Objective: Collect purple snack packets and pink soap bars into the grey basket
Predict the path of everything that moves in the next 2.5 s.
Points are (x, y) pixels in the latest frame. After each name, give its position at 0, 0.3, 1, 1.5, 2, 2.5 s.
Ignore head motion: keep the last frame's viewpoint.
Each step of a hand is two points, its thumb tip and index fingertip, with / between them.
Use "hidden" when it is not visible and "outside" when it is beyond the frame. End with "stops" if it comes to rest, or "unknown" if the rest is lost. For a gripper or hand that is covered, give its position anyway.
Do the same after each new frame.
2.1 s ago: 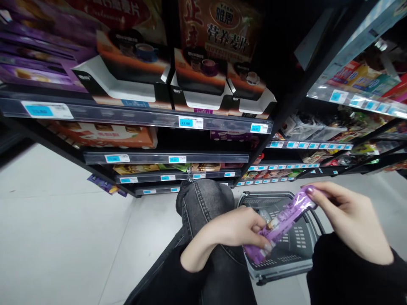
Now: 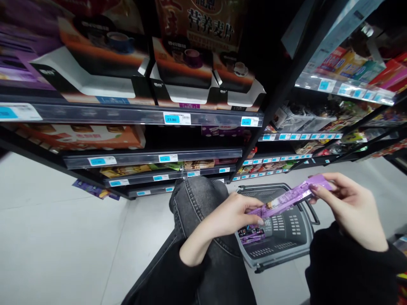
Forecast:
purple snack packet: (289, 199) (290, 200) (286, 217) (275, 201) (279, 201) (283, 202)
left hand: (267, 225)/(268, 220) (265, 231)/(272, 216) (272, 247)/(271, 234) (269, 227)/(268, 213) (267, 224)/(271, 211) (266, 218)/(258, 221)
right hand: (311, 185)/(311, 181) (314, 186)/(315, 182) (304, 197)/(305, 181) (273, 203)/(276, 196) (291, 183)/(294, 179) (308, 186)/(312, 184)

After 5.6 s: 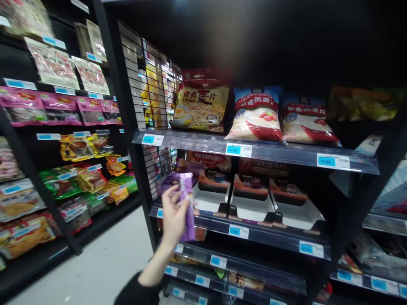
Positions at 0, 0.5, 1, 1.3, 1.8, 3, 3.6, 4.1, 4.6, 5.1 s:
purple snack packet: (187, 206) outside outside outside outside outside outside outside outside outside
left hand: (190, 196)/(180, 187) outside/(267, 287) (277, 303)/outside outside/(282, 304) outside outside outside outside outside outside
right hand: outside/(314, 293) (283, 277)/(282, 264) (286, 284)/(288, 274) (285, 284)/(287, 275) (286, 295)/(286, 282) (288, 295)/(290, 284) (305, 298)/(307, 281) (308, 303)/(316, 283) outside/(332, 301) outside

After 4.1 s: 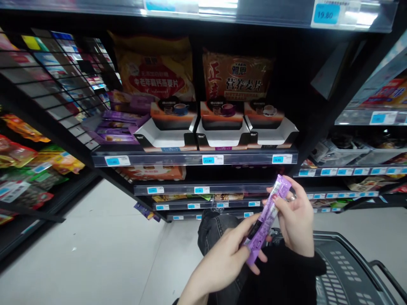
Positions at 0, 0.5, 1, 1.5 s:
purple snack packet: (266, 220) (274, 215) (273, 227) (313, 297)
left hand: (250, 250)/(263, 214) (259, 226)/(266, 239) (262, 237)/(267, 250) outside
right hand: (273, 193)/(282, 178) (288, 190)/(296, 185) (297, 194)/(294, 193) outside/(361, 288)

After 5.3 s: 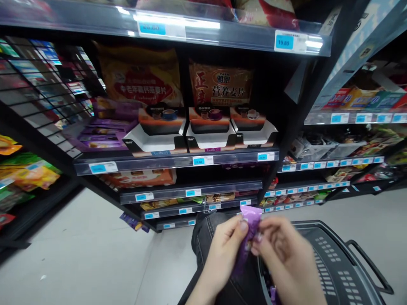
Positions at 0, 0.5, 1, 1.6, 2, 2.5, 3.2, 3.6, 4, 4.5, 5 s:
purple snack packet: (247, 236) (262, 243) (259, 239) (252, 240) (243, 254) (244, 249) (236, 242) (230, 242) (226, 238) (227, 236) (246, 237)
left hand: (249, 221)/(258, 230) (270, 236)/(273, 246) (262, 242)/(260, 225) (250, 236)/(248, 227) (243, 226)/(245, 224) (241, 218)/(243, 215) (229, 205)/(230, 205) (223, 202)/(226, 203) (217, 200)/(219, 201) (220, 199)/(221, 199) (244, 218)/(241, 203)

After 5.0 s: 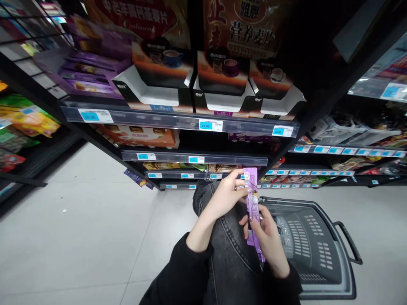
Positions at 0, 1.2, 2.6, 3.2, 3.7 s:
purple snack packet: (252, 208) (242, 202) (297, 227) (312, 226) (306, 229)
left hand: (253, 190)/(250, 174) (238, 171)/(237, 178) (271, 228)/(273, 222) (306, 238)/(295, 248) (304, 247)/(294, 249)
right hand: (250, 216)/(249, 209) (241, 220)/(238, 215) (324, 228)/(328, 218) (337, 217)/(345, 210) (347, 214)/(346, 210)

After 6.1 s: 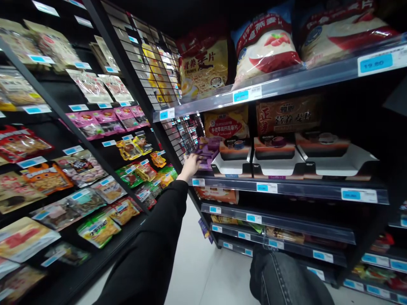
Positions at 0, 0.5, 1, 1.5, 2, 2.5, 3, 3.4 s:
purple snack packet: (202, 159) (219, 157) (341, 281) outside outside outside outside outside
left hand: (202, 159)/(201, 157) (222, 160)/(214, 155) (355, 284)/(335, 243) outside outside outside outside outside

